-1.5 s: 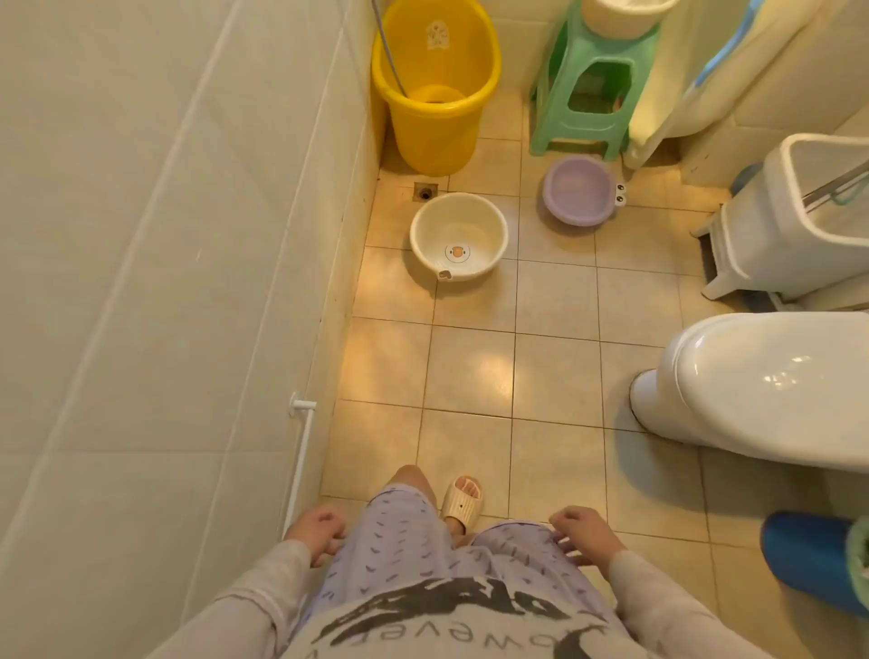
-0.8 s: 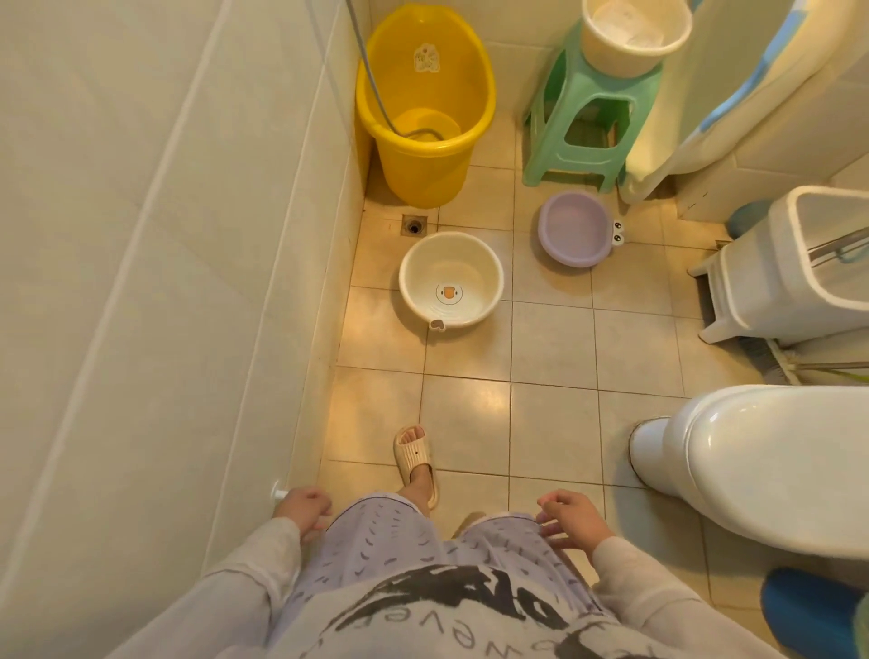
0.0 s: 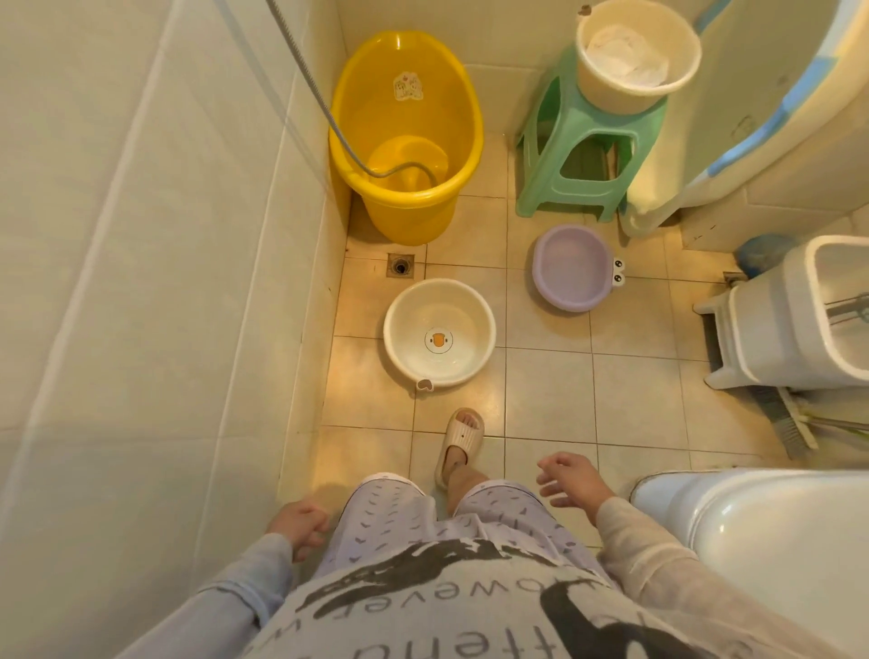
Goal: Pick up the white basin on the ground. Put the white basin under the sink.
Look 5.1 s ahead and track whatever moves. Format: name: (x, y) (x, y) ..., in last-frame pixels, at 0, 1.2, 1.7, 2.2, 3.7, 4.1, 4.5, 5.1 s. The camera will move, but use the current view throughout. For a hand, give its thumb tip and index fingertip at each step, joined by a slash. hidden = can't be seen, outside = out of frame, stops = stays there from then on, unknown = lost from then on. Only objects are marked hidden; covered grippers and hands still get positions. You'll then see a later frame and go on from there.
white basin with duck print: (439, 333) (439, 333) (440, 330) (446, 335) (568, 501) outside outside outside
left hand: (317, 523)/(323, 527) (395, 357)/(392, 363) (395, 354)/(392, 358) (378, 363)/(382, 354) (554, 389)/(566, 388) (591, 598)/(606, 612) outside outside
right hand: (545, 464)/(538, 469) (494, 365)/(493, 366) (482, 360)/(489, 355) (502, 371)/(507, 365) (510, 596)/(523, 602) outside outside outside

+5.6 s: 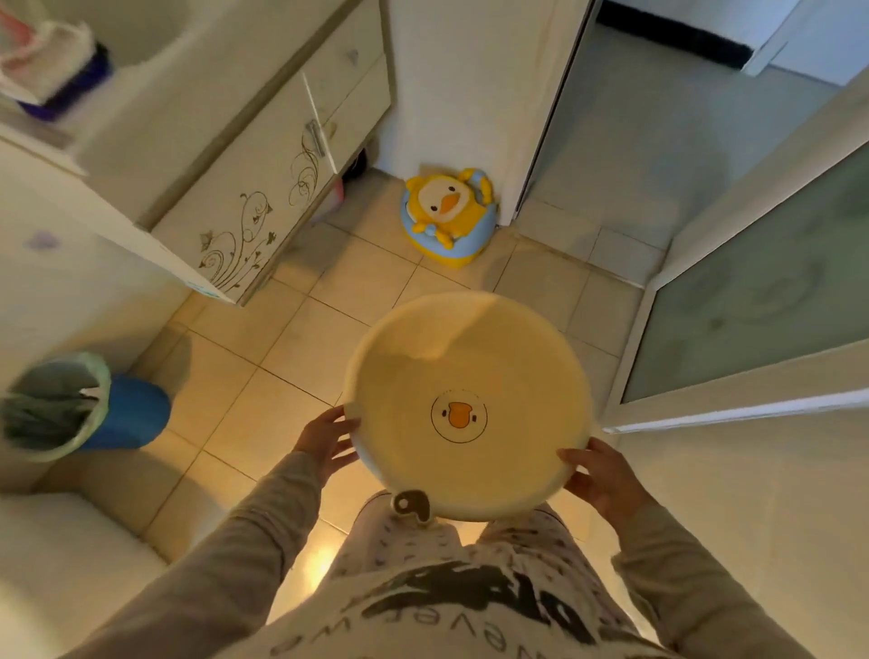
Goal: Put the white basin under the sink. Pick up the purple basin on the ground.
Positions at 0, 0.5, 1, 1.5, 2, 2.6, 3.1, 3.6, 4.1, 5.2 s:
white basin with duck print: (468, 405) (511, 299) (465, 248) (412, 216) (405, 259) (327, 270) (314, 274) stops
left hand: (363, 423)/(360, 408) (433, 363)/(427, 355) (421, 319)/(411, 319) (376, 285)/(369, 292) (400, 315)/(396, 323) (330, 315)/(324, 316) (322, 306)/(320, 314) (404, 303)/(408, 302) (363, 313)/(362, 309) (546, 431)/(541, 428)
right hand: (555, 456)/(557, 437) (597, 296)/(590, 289) (535, 222)/(528, 225) (475, 190)/(470, 196) (447, 227)/(442, 227) (363, 249)/(358, 246) (354, 241)/(359, 240) (452, 218)/(452, 219) (437, 166)/(439, 165) (351, 320)/(355, 323)

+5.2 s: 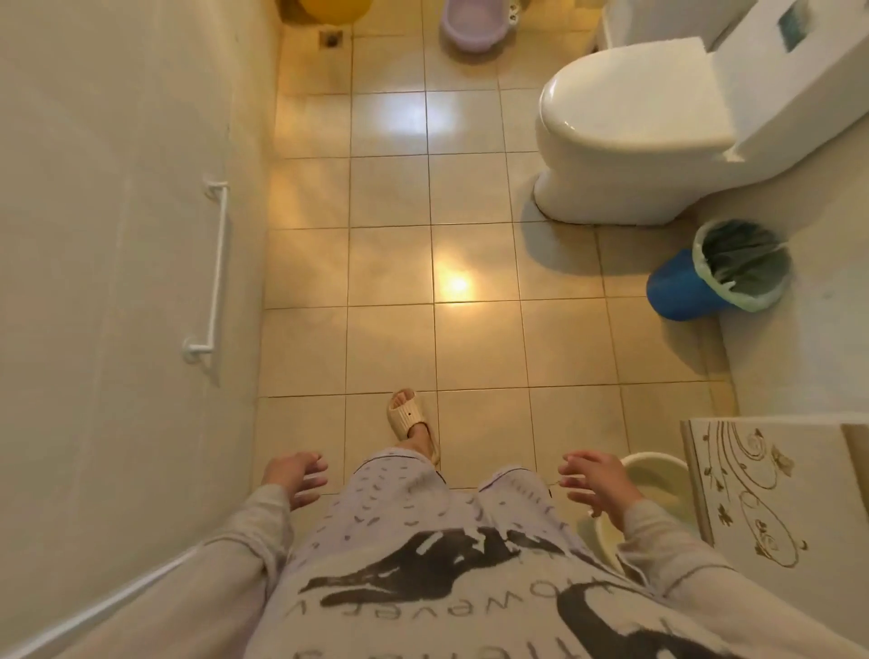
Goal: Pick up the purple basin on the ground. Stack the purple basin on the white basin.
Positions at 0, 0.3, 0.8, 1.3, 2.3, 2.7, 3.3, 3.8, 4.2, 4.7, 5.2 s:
purple basin with cartoon eyes: (477, 23) (477, 23) (477, 23) (477, 23) (477, 23) (477, 23) (477, 23) (477, 23) (477, 23) outside outside
left hand: (316, 455)/(323, 458) (317, 319)/(323, 319) (338, 245)/(345, 249) (337, 151)/(342, 168) outside outside outside outside (442, 11)/(432, 19) outside outside
right hand: (569, 459)/(562, 459) (561, 399)/(555, 405) (546, 208)/(541, 213) (524, 88)/(519, 86) outside outside outside outside (498, 33)/(506, 45) (499, 7)/(502, 11) outside

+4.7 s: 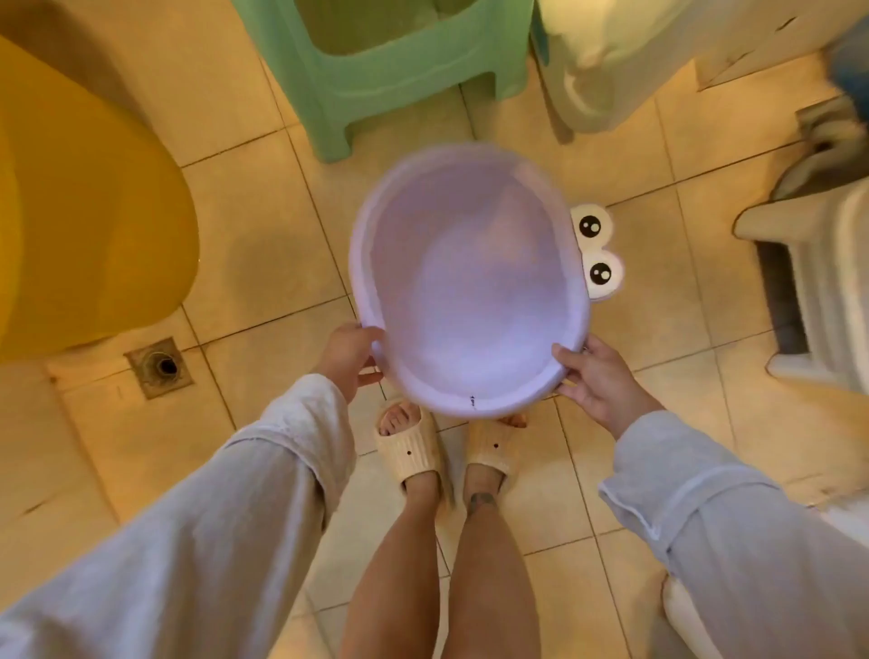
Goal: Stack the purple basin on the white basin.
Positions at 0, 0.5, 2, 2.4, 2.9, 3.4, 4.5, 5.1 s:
purple basin with cartoon eyes: (470, 280) outside hidden hidden hidden outside outside outside
right hand: (550, 350)/(552, 331) outside unknown

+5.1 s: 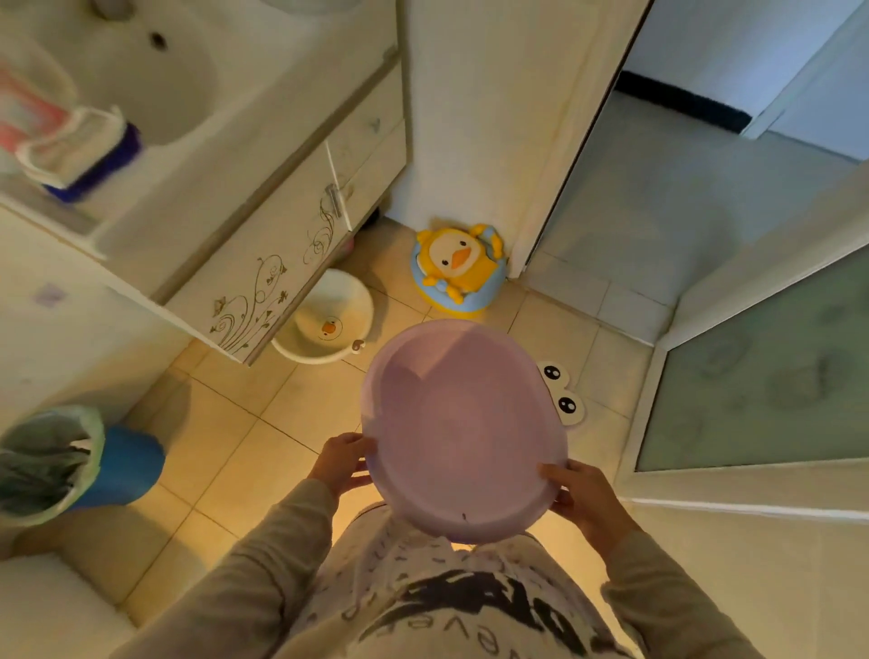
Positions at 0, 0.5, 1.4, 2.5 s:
purple basin with cartoon eyes: (464, 431) (441, 325) (435, 297) (320, 311)
left hand: (378, 440)/(380, 441) (368, 350)/(372, 351) (413, 348)/(412, 349) (314, 346)/(313, 349)
right hand: (536, 469)/(536, 458) (509, 342)/(505, 341) (483, 268)/(481, 274) (351, 301)/(354, 292)

